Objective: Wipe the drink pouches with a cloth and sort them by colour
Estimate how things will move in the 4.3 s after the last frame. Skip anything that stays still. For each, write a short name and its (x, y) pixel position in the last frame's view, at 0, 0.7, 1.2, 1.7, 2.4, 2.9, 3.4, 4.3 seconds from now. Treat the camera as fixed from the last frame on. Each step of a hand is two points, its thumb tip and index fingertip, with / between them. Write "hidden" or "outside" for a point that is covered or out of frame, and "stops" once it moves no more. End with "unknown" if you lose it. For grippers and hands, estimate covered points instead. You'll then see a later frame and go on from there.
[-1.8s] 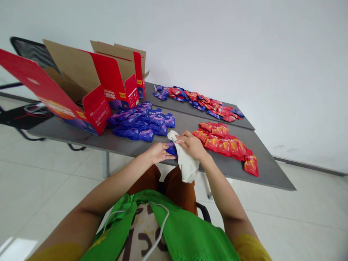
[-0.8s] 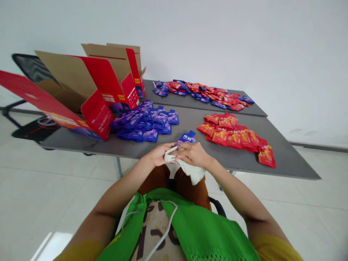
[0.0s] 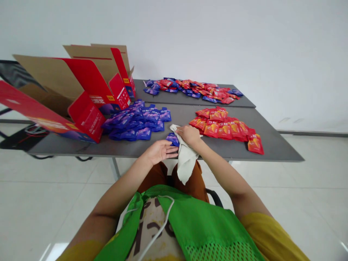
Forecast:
white cloth: (185, 157) (192, 140) (177, 155) (191, 153) (179, 156) (179, 156) (183, 152) (182, 153)
purple drink pouch: (173, 139) (173, 134) (178, 136) (174, 140) (169, 142) (170, 140) (161, 135) (133, 105)
left hand: (171, 144)/(173, 142) (167, 142)/(166, 138) (167, 148)/(170, 152) (169, 151)/(173, 151) (167, 151)/(168, 150) (167, 152)/(169, 151) (152, 137)/(151, 139) (133, 103)/(133, 104)
right hand: (176, 131)/(178, 129) (195, 117)/(195, 113) (166, 142)/(168, 139) (186, 129)/(186, 127) (179, 131)/(179, 131) (175, 136)/(174, 135) (185, 133)/(185, 132) (184, 134)/(184, 133)

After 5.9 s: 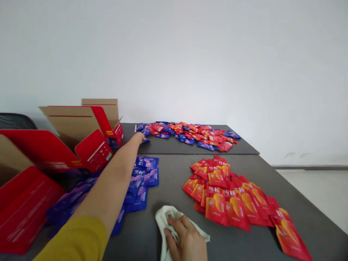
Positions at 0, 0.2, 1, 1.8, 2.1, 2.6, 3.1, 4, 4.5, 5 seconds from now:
white cloth: (167, 228) (170, 237) outside (175, 260) outside outside outside outside outside outside
purple drink pouch: hidden (149, 135) (162, 210) (158, 220) (162, 204) (158, 232) (158, 227) (158, 218) (163, 221) (166, 222)
right hand: (170, 228)/(167, 219) (171, 227)/(167, 220) (156, 254)/(158, 232) (163, 217)/(161, 208) (153, 250)/(151, 234) (163, 235)/(154, 223) (149, 230)/(150, 217) outside (203, 253)/(200, 237) (233, 260)/(222, 235)

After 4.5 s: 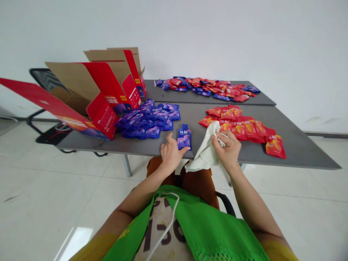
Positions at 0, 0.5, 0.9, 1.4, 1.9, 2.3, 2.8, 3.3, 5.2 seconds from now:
white cloth: (206, 150) (212, 139) (183, 149) (180, 157) (186, 153) (186, 156) (188, 155) (195, 158) (186, 156)
purple drink pouch: (184, 138) (187, 136) (185, 137) (182, 138) (180, 139) (180, 139) (190, 131) (182, 138) hidden
left hand: (187, 147)/(171, 133) (182, 146)/(175, 138) (175, 147)/(177, 150) (174, 147)/(179, 149) (176, 148)/(179, 151) (178, 148)/(182, 149) (176, 148)/(179, 150) (178, 147)/(182, 146) unknown
right hand: (213, 137)/(211, 134) (233, 119)/(229, 115) (183, 141)/(180, 130) (180, 143)/(180, 136) (194, 140)/(186, 132) (186, 141)/(186, 141) (183, 139)/(178, 139) (196, 132)/(194, 134) (191, 142)/(189, 139)

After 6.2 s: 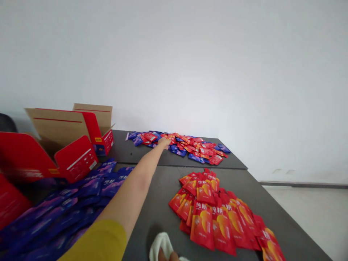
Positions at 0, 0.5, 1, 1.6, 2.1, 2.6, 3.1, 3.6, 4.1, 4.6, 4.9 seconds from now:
red drink pouch: hidden hidden (158, 154) outside outside outside outside outside (148, 259) outside outside
red drink pouch: hidden hidden (148, 143) (124, 249) (146, 229) (143, 185) (163, 173) (163, 182) stops

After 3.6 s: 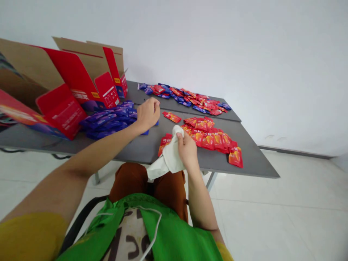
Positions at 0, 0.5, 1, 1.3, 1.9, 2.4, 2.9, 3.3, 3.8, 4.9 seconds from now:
white cloth: (169, 156) (168, 155) (167, 157) (173, 146) (171, 158) (175, 153) (176, 147) (191, 153) (156, 157) (169, 150)
red drink pouch: (164, 144) (165, 141) (164, 144) (164, 145) (168, 140) (164, 145) (166, 143) (167, 137) (162, 138) (157, 146)
left hand: (159, 104)/(160, 104) (161, 160)/(168, 156) (155, 158)/(162, 160) (155, 160)/(165, 158) (158, 157)/(163, 159) (156, 157)/(163, 158) (159, 155)/(163, 153) (167, 146)/(162, 135) (158, 141)/(161, 139) (155, 143)/(158, 140)
right hand: (180, 133)/(178, 135) (172, 143)/(173, 141) (165, 143)/(170, 138) (171, 133)/(171, 129) (168, 152)/(167, 150) (172, 145)/(171, 141) (175, 139)/(178, 139) (191, 144)/(191, 141) (153, 150)/(153, 145) (166, 137)/(170, 140)

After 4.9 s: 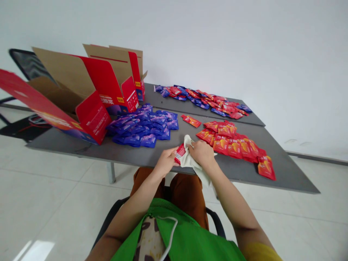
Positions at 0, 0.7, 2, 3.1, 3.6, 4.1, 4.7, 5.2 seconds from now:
white cloth: (191, 158) (185, 170) (187, 168) (185, 167) (185, 164) (200, 167) (186, 158) (194, 144)
red drink pouch: (180, 153) (184, 151) (186, 120) (237, 135) stops
red drink pouch: (191, 120) (191, 120) (191, 120) hidden (179, 118) (183, 148) (177, 151) (181, 148)
left hand: (179, 151)/(181, 147) (178, 155)/(182, 156) (180, 117)/(180, 116) unknown
right hand: (189, 145)/(192, 147) (182, 156)/(183, 158) (190, 151)/(192, 156) (195, 154)/(194, 157) (197, 154)/(195, 156) (211, 154)/(206, 153) (182, 151)/(184, 143) (192, 138)/(192, 130)

